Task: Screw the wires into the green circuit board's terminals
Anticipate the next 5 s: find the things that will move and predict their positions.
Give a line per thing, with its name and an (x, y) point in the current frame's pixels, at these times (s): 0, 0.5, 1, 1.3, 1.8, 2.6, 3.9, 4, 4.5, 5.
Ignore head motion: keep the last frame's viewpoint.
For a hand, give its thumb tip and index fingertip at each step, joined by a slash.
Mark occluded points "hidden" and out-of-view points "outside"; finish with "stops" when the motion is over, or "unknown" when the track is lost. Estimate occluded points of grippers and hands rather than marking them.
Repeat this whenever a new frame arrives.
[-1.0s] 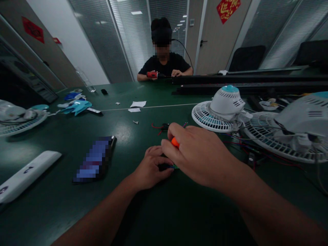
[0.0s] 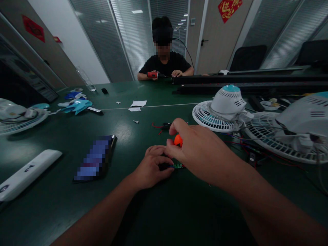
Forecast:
right hand: (169, 139)/(172, 135) (169, 142)/(171, 140) (166, 135)/(172, 138) (170, 138)/(171, 135) (171, 139)/(171, 133) (165, 136)/(172, 142) (170, 140)/(173, 135) (170, 140)/(172, 135) (171, 141)/(172, 136) (157, 136)/(174, 142)

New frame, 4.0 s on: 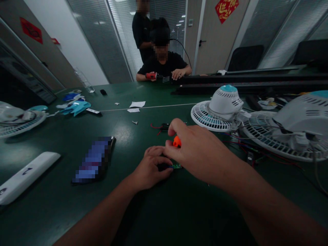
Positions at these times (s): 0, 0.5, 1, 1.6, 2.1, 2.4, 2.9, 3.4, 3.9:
right hand: (168, 141)/(170, 136) (169, 141)/(170, 136) (155, 137)/(172, 142) (169, 139)/(171, 134) (168, 140)/(169, 133) (168, 141)/(169, 135) (169, 142)/(169, 136) (162, 139)/(171, 142) (170, 138)/(171, 137)

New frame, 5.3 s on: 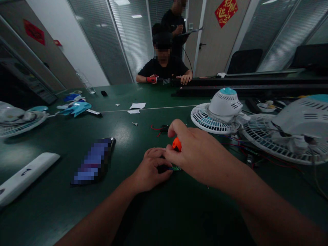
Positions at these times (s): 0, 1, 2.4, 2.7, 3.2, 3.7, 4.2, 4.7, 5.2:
orange-handled screwdriver: (177, 146) (174, 154) (177, 151) stops
right hand: (169, 145)/(171, 137) (157, 138)/(172, 149) (169, 140)/(173, 141) (169, 141)/(173, 140) (170, 142)/(172, 140) (171, 141)/(173, 139) (171, 143)/(172, 142) stops

